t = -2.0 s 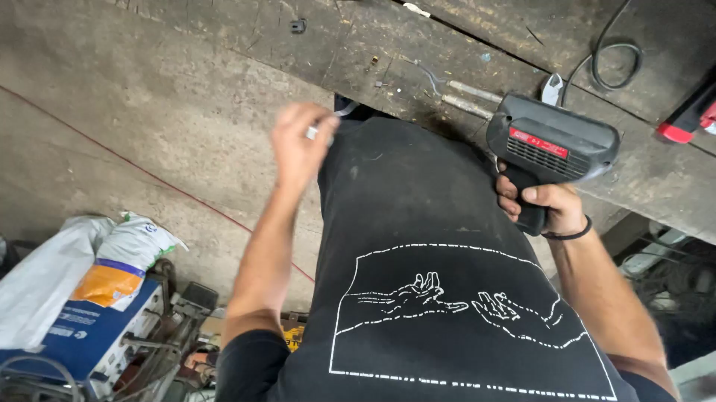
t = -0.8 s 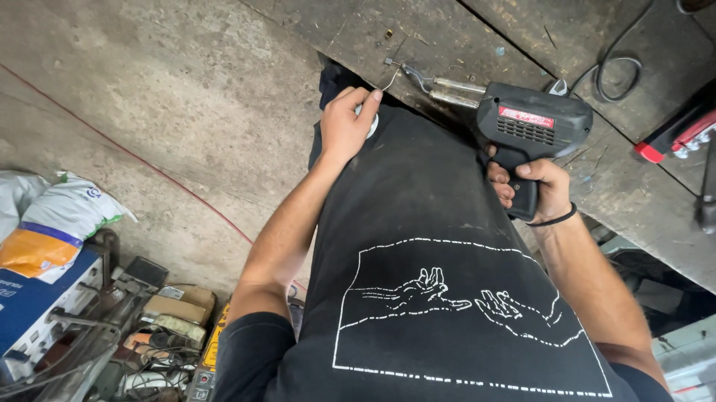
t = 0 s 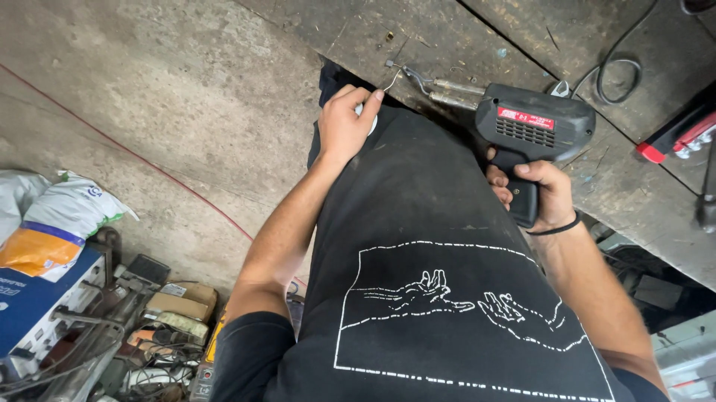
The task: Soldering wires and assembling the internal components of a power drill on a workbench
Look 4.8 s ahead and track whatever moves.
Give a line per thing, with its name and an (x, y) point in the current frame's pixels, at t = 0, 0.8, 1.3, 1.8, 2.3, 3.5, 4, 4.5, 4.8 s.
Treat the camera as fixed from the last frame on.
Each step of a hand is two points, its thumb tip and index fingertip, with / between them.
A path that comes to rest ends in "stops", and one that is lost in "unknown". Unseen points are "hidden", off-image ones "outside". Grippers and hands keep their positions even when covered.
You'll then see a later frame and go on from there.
black soldering gun with red label: (527, 126) (527, 122) (526, 122) (526, 123) (526, 124) (525, 126) (547, 134) (566, 145) (583, 158)
white spool of solder wire: (366, 118) (359, 111) (360, 108) (361, 107) (361, 106) (337, 109) (261, 33) outside outside
left hand: (378, 94)/(371, 109) (378, 95)/(372, 107) (379, 91)/(372, 106) (379, 90)/(373, 104) (380, 92)/(372, 103) (345, 84)/(345, 93) (280, 5)/(274, 13) outside (324, 46)/(328, 31)
right hand: (523, 164)/(499, 168) (522, 162)/(499, 168) (523, 162)/(501, 168) (523, 163)/(499, 169) (522, 162)/(499, 169) (524, 169)/(499, 172) (538, 187)/(508, 162) (545, 197)/(518, 168) (534, 203)/(528, 183)

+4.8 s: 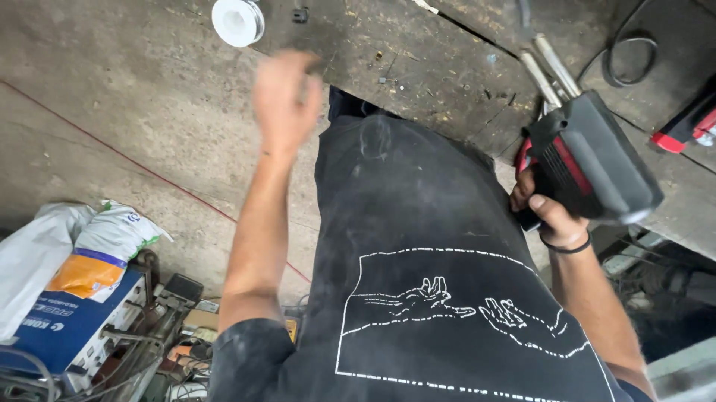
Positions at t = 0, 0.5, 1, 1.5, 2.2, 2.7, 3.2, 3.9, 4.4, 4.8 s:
black soldering gun with red label: (582, 154) (530, 121) (523, 116) (597, 190) (557, 176) (563, 157) (569, 163) (521, 139) stops
small carbon brush with copper lead: (385, 80) (385, 80) (380, 83) (412, 148) (377, 121) (378, 109) (382, 95) (381, 81) stops
left hand: (314, 73)/(316, 58) (372, 92)/(371, 82) (378, 89)/(371, 83) (407, 157)/(412, 146) (379, 126)/(370, 125) (373, 115)/(370, 105) (376, 100)/(375, 90) (377, 86)/(377, 77) stops
right hand: (535, 203)/(529, 183) (515, 149)/(549, 115) (500, 148)/(532, 116) (520, 220)/(521, 204) (526, 222)/(525, 211) (528, 208)/(517, 186) (536, 215)/(523, 185) (522, 192)/(494, 168) stops

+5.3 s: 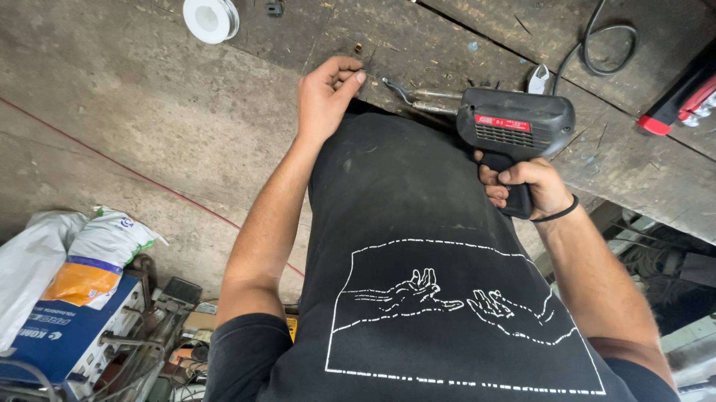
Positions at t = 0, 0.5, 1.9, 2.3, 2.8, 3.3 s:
black soldering gun with red label: (506, 125) (507, 127) (501, 140) (496, 146) (487, 150) (462, 153)
right hand: (507, 179)/(479, 158) (509, 181)/(480, 159) (492, 195)/(475, 173) (486, 199)/(485, 192) (480, 199)/(476, 174) (460, 201)/(467, 178)

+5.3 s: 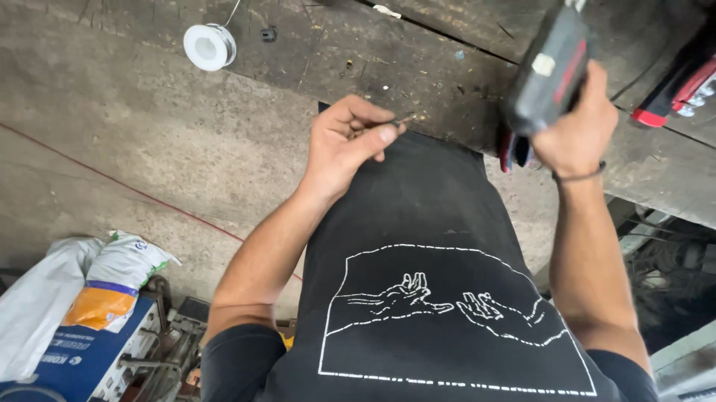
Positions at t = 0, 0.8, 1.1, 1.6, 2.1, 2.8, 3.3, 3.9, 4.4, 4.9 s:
black soldering gun with red label: (550, 69) (569, 33) stops
small carbon brush with copper lead: (399, 121) (448, 174) (464, 195) (454, 198) (466, 196) (452, 192) (448, 196) (452, 195) (455, 198) (450, 190)
left hand: (394, 131)/(386, 122) (442, 184)/(433, 173) (456, 204)/(446, 195) (448, 206)/(443, 198) (455, 199)/(462, 196) (444, 189)/(449, 187) (443, 195)/(449, 195) (444, 198)/(451, 196) (445, 202)/(454, 201) (439, 192)/(447, 190)
right hand: (524, 101)/(574, 60) (586, 95)/(589, 101) (485, 194)/(496, 183) (473, 202)/(475, 187) (467, 194)/(473, 185) (458, 196)/(459, 188) (445, 203)/(449, 192) (447, 200)/(456, 191) (449, 200)/(460, 194) (447, 197)/(453, 188)

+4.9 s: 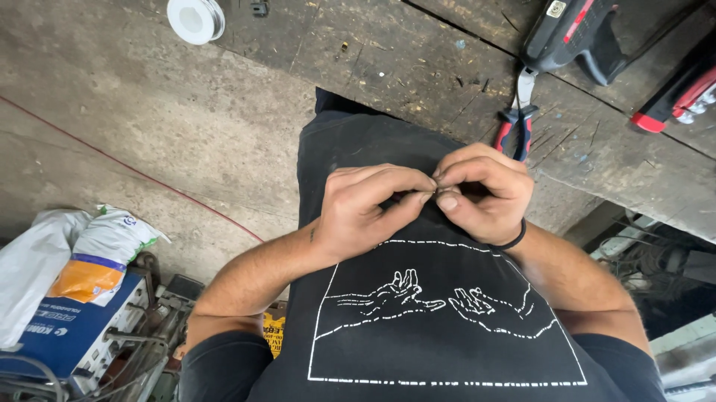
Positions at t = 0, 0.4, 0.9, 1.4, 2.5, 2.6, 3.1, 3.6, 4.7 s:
black soldering gun with red label: (573, 28) (573, 28) (573, 28) (567, 31) (568, 193) (538, 191) (552, 58) (534, 32) (531, 38)
small carbon brush with copper lead: (436, 186) (432, 184) (429, 181) (347, 108) (369, 74) (372, 71) (366, 72) (365, 75) (364, 79)
left hand: (425, 189)/(433, 188) (424, 182)/(431, 183) (421, 179)/(428, 179) (351, 114)/(341, 108) (366, 80)/(365, 71) (367, 78)/(367, 69) (361, 76)/(360, 69) (363, 78)/(361, 77) (362, 81)/(361, 80)
right hand: (434, 194)/(440, 185) (427, 188)/(436, 180) (429, 183)/(435, 175) (559, 104)/(608, 38) (672, 155)/(647, 127) (617, 159)/(586, 133) (549, 116)/(513, 106) (551, 81)/(518, 73) (543, 85)/(521, 77)

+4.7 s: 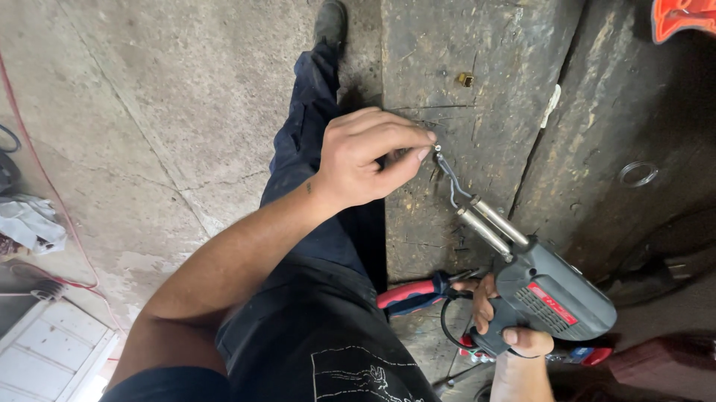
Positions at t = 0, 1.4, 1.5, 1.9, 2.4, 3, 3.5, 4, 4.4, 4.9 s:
black soldering gun with red label: (545, 296) (547, 295) (547, 295) (550, 295) (552, 295) (553, 294) (552, 293) (559, 293) (561, 294) (564, 291)
right hand: (509, 334)/(495, 299) (511, 333)/(496, 293) (511, 333)/(495, 293) (511, 332)/(498, 292) (512, 331)/(497, 291) (514, 331)/(494, 294) (515, 331)/(494, 295) (519, 332)/(498, 295) stops

